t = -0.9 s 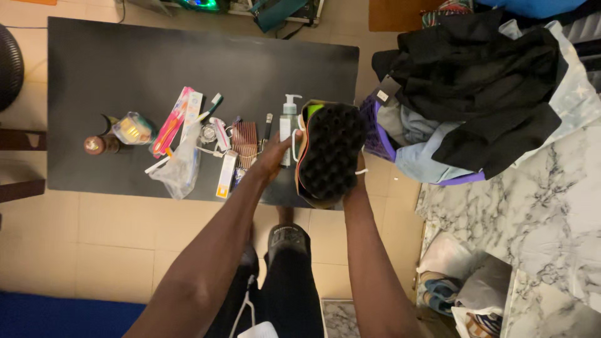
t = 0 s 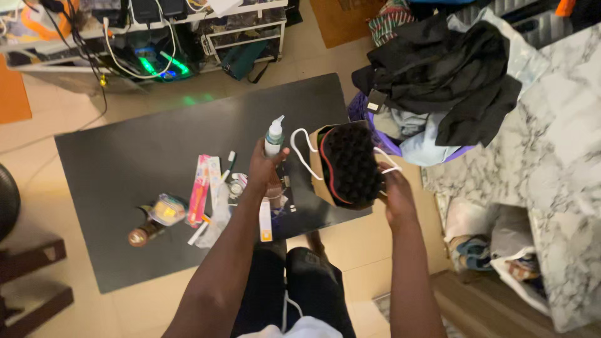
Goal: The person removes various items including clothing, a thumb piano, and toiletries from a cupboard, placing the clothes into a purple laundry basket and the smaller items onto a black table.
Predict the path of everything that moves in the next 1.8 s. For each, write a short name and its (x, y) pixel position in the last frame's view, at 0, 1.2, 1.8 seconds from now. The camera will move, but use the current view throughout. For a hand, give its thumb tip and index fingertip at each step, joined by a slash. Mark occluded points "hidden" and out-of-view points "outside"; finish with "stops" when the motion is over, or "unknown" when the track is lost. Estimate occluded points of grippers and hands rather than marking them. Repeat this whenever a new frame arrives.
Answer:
brown paper bag with black hair sponge: (346, 165) (310, 152) (310, 152)
pale green pump bottle: (273, 143) (235, 183) hidden
left hand: (286, 152)/(273, 138) (370, 211)/(372, 181) outside
right hand: (383, 173)/(377, 166) (427, 201)/(434, 184) outside

